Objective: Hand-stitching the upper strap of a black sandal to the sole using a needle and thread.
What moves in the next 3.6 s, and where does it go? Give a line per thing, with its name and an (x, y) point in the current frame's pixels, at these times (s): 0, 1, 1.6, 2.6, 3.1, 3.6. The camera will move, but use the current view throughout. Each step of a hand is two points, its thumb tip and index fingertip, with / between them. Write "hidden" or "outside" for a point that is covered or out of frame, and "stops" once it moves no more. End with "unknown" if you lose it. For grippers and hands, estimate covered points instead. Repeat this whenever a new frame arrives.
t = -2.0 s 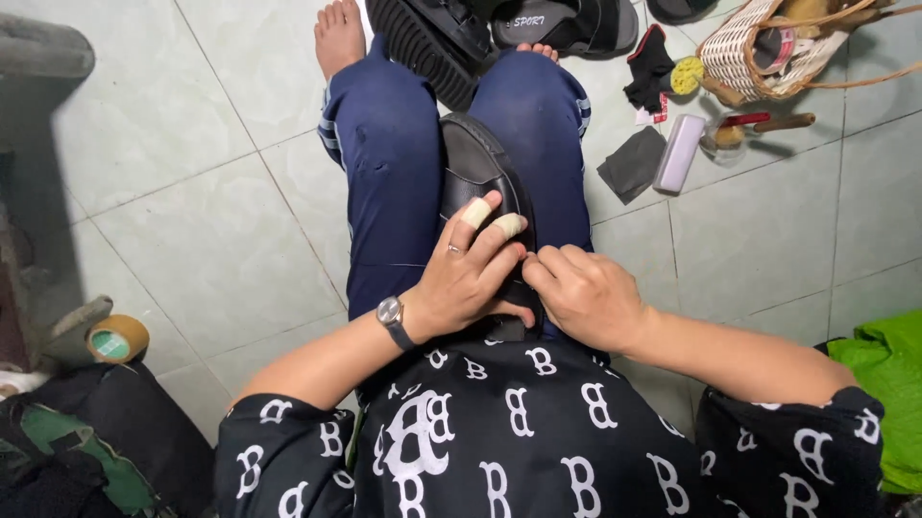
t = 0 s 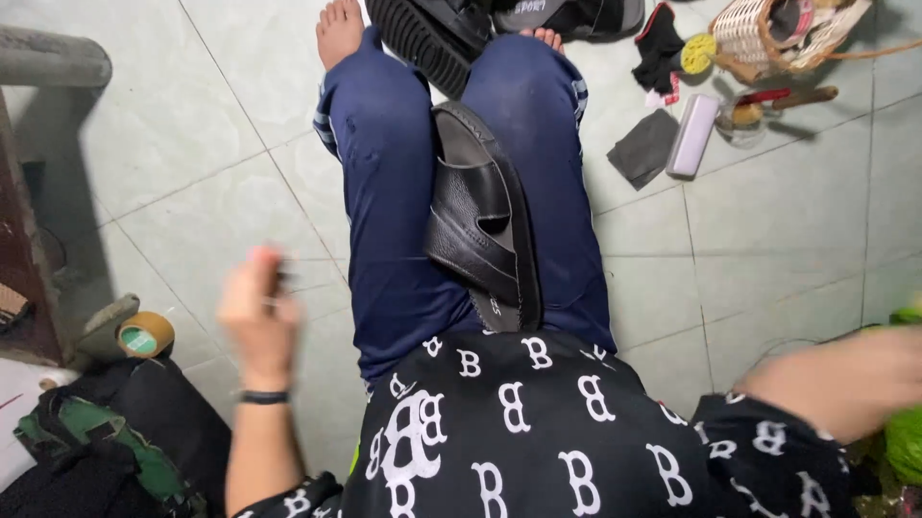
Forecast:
black leather slide sandal: (486, 219) (486, 219) (490, 224) (486, 231) (479, 227) (482, 239)
wooden-handled stitching awl: hidden (576, 258) (529, 260) hidden hidden hidden
thin black thread: (612, 256) hidden hidden hidden hidden (551, 260)
left hand: (285, 284)/(291, 252) (440, 272)/(419, 216) (532, 320)/(518, 234) (466, 344)/(478, 348) (482, 282)/(479, 266) (485, 297)/(480, 282)
right hand: (831, 325)/(881, 320) (566, 270)/(529, 249) (541, 270)/(517, 246) (546, 265)/(524, 241) (534, 267)/(509, 246) (634, 264)/(585, 234)

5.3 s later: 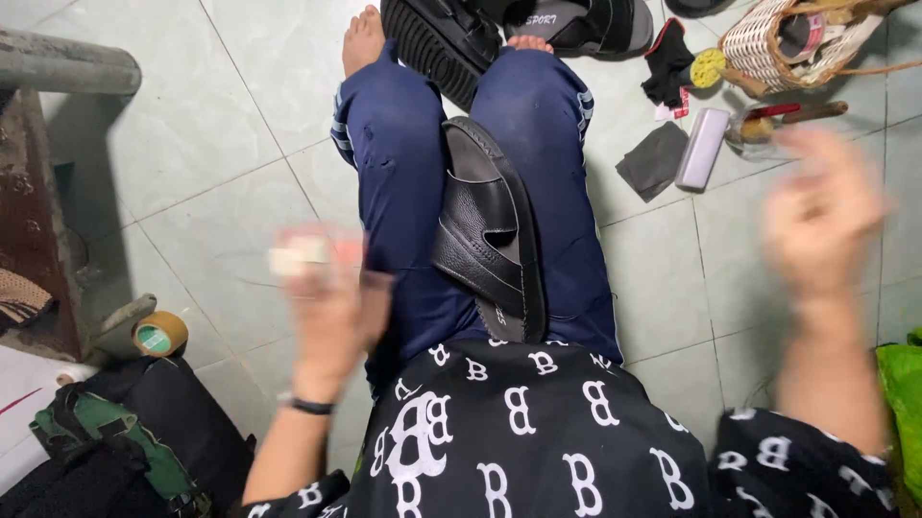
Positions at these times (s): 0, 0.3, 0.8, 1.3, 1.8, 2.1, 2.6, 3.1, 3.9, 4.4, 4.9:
black leather slide sandal: (490, 230) (490, 230) (490, 230) (490, 230) (493, 225) (488, 225) (482, 220) (478, 212) (486, 216) (490, 219) (491, 223)
wooden-handled stitching awl: hidden (577, 268) (591, 262) (590, 269) (580, 262) (567, 262) (547, 269) (534, 270) (532, 265) (540, 270) hidden
thin black thread: (259, 281) (556, 299) (340, 270) (235, 139) hidden hidden hidden hidden hidden hidden (542, 271)
left hand: (356, 282)/(346, 240) (430, 351)/(443, 366) (296, 225)/(268, 236) (240, 186)/(235, 180) (515, 319)/(502, 232) (523, 317)/(506, 235) (521, 329)/(505, 244) (497, 258)/(500, 253) (506, 275)/(502, 276) (496, 269)/(496, 245) (480, 272)/(494, 243)
right hand: (797, 202)/(801, 145) (557, 266)/(529, 245) (559, 263)/(537, 227) (580, 279)/(544, 255) (576, 264)/(534, 247) (572, 261)/(532, 244) (540, 279)/(519, 253) (536, 277)/(530, 261) (536, 275)/(523, 253) (533, 276)/(533, 248) (607, 295)/(563, 257)

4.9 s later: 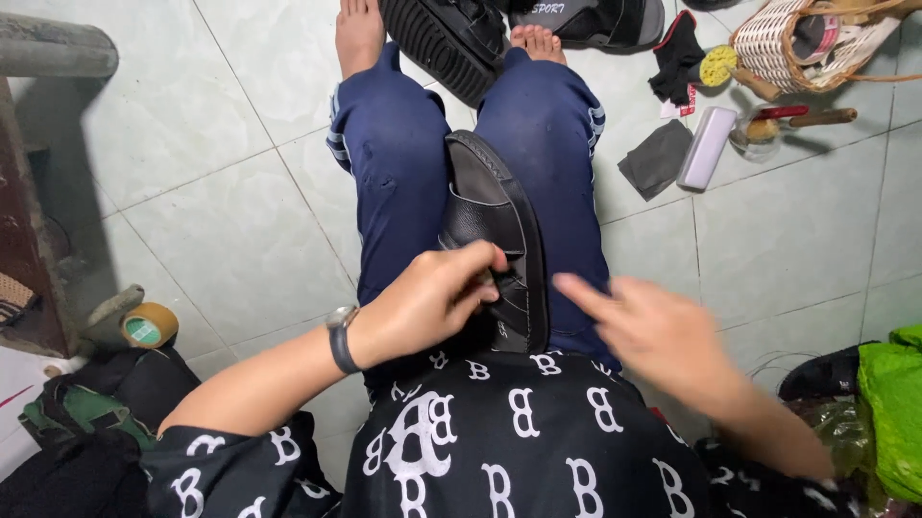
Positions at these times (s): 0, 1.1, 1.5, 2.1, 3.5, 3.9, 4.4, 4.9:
wooden-handled stitching awl: hidden (564, 282) (571, 284) (570, 281) (581, 272) (579, 270) (574, 279) (571, 301)
thin black thread: (547, 288) (527, 289) (532, 289) (532, 288) (533, 283) (519, 285) (523, 287) (528, 288)
left hand: (484, 290)/(500, 260) (474, 334)/(482, 291) (487, 327)/(506, 281) (460, 344)/(478, 293) (473, 325)/(486, 282) (458, 302)/(464, 280) (487, 295)/(497, 283) (497, 341)/(506, 317)
right hand: (612, 311)/(570, 272) (536, 283)/(529, 268) (538, 281)/(532, 265) (535, 278)/(531, 261) (550, 271)/(546, 251) (550, 267)/(547, 247) (543, 276)/(541, 257) (532, 292)/(528, 278)

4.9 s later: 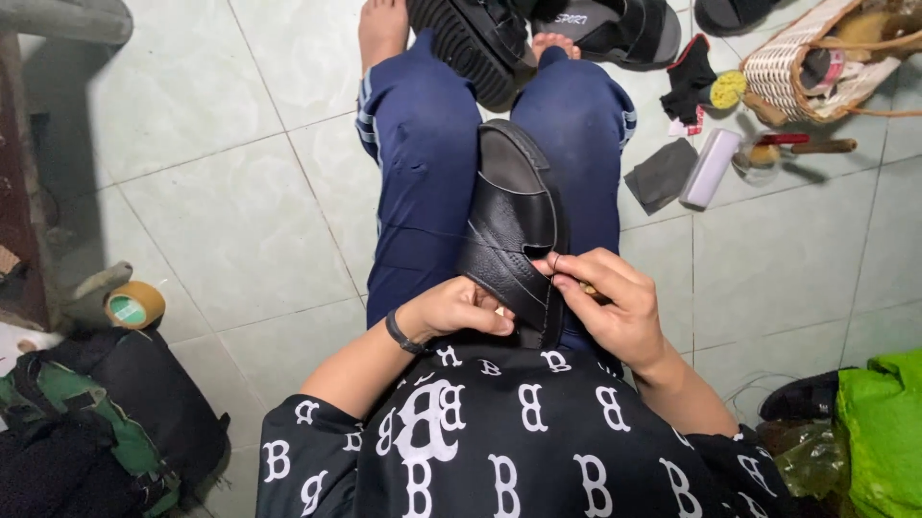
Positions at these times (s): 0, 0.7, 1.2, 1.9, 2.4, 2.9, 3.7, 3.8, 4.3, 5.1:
wooden-handled stitching awl: (591, 291) (598, 294) (602, 297) hidden hidden (604, 266) (558, 263) stops
thin black thread: (552, 273) (545, 288) (536, 251) (517, 244) (525, 246) (348, 181) (312, 224) (312, 224) (315, 237) (527, 258)
left hand: (507, 332)/(517, 309) (476, 336)/(515, 294) (491, 249)/(494, 231) (464, 249)/(448, 227) (486, 214)/(491, 232) (267, 177)/(226, 156) (533, 279)/(537, 225) (533, 280)/(536, 231) (521, 267)/(505, 256) (511, 263)/(520, 254)
right hand: (551, 281)/(549, 265) (548, 276)/(542, 269) (598, 307)/(588, 309) (636, 259)/(623, 231) (568, 263)/(543, 238) (597, 276)/(567, 252) (571, 271)/(551, 247) (561, 270)/(549, 251) (562, 267)/(556, 246) (551, 270)/(548, 247)

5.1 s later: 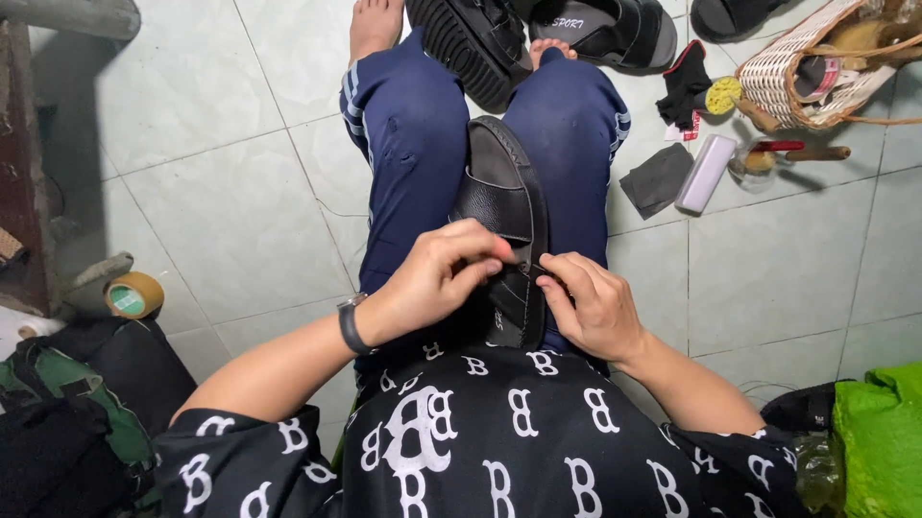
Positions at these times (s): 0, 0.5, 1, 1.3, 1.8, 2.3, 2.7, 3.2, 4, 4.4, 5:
black leather slide sandal: (501, 232) (513, 233) (535, 237) (525, 232) (506, 234) (499, 235) (499, 235) (499, 235) (498, 236) (499, 228) (491, 224)
thin black thread: (519, 265) (558, 267) (556, 300) (509, 277) (507, 287) (626, 272) (499, 252) (525, 279) (330, 218) (330, 218) (316, 221)
left hand: (502, 269)/(512, 260) (508, 271)/(528, 230) (479, 274)/(503, 224) (494, 329)/(518, 248) (489, 340)/(509, 275) (241, 124)/(233, 136) (447, 249)/(434, 246) (460, 197)/(476, 204) (520, 290)/(508, 240) (521, 284)/(518, 227) (523, 275)/(507, 272)
right hand: (544, 278)/(540, 254) (628, 307)/(585, 263) (593, 317)/(584, 325) (538, 291)/(527, 281) (529, 295)/(519, 287) (897, 294)/(908, 287) (561, 287)/(552, 243) (542, 259)/(521, 234) (573, 270)/(537, 246) (571, 269)/(542, 243) (554, 270)/(538, 246)

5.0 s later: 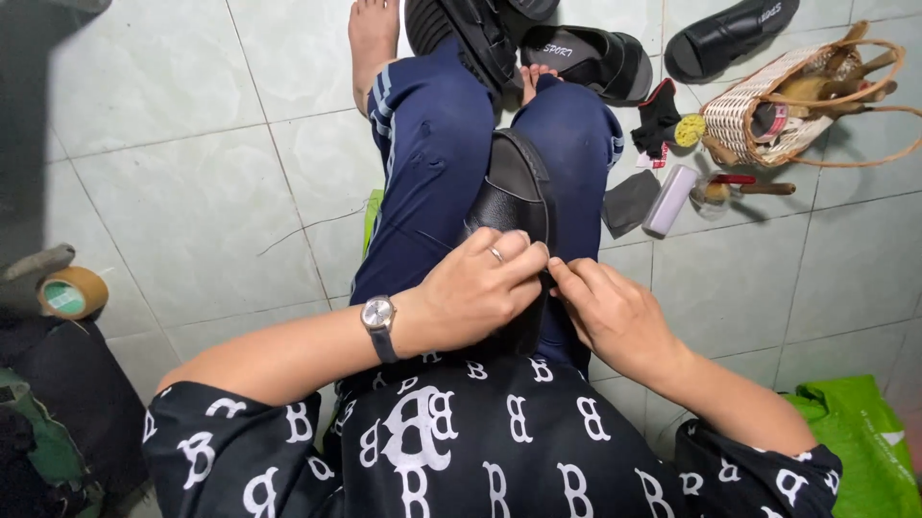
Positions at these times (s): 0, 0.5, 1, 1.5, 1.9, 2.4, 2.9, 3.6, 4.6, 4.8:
wooden-handled stitching awl: (549, 277) (546, 279) (585, 307) (562, 311) (563, 305) (567, 299) hidden hidden (586, 268) (580, 268)
thin black thread: (331, 220) (342, 221) (552, 284) (512, 284) (507, 278) (516, 296) (584, 293) (539, 277) (441, 216) (365, 199)
left hand: (545, 289)/(528, 285) (519, 283)/(525, 258) (477, 257)/(503, 225) (493, 341)/(511, 261) (457, 296)/(476, 252) (487, 373)/(500, 312) (430, 277)/(433, 269) (479, 296)/(457, 301) (322, 182)/(319, 157) (527, 303)/(524, 259)
right hand: (564, 286)/(552, 262) (550, 287)/(550, 264) (590, 317)/(577, 288) (535, 300)/(519, 291) (537, 294)/(521, 284) (537, 289)/(530, 270) (640, 311)/(653, 313) (568, 287)/(562, 255) (588, 275)/(563, 253) (588, 275)/(556, 254)

